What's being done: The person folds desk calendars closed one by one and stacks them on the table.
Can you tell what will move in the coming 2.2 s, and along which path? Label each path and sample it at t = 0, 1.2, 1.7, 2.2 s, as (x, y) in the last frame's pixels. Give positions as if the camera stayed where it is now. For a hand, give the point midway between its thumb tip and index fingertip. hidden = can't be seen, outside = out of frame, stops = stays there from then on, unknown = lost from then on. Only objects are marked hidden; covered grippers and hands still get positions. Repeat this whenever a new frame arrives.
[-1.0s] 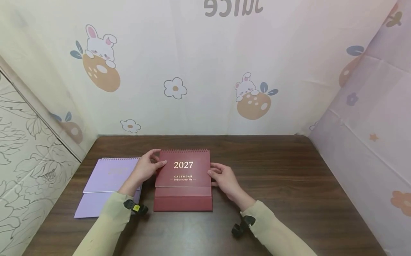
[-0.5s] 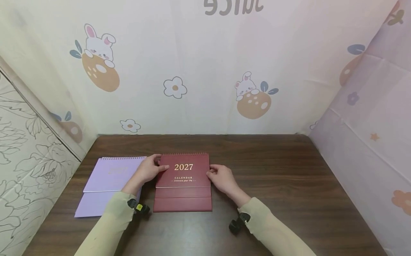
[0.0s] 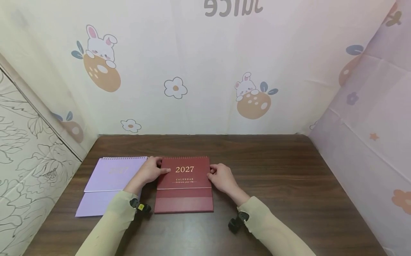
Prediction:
left hand: (173, 165) (184, 185) (183, 190) unknown
right hand: (214, 171) (202, 185) (201, 190) unknown

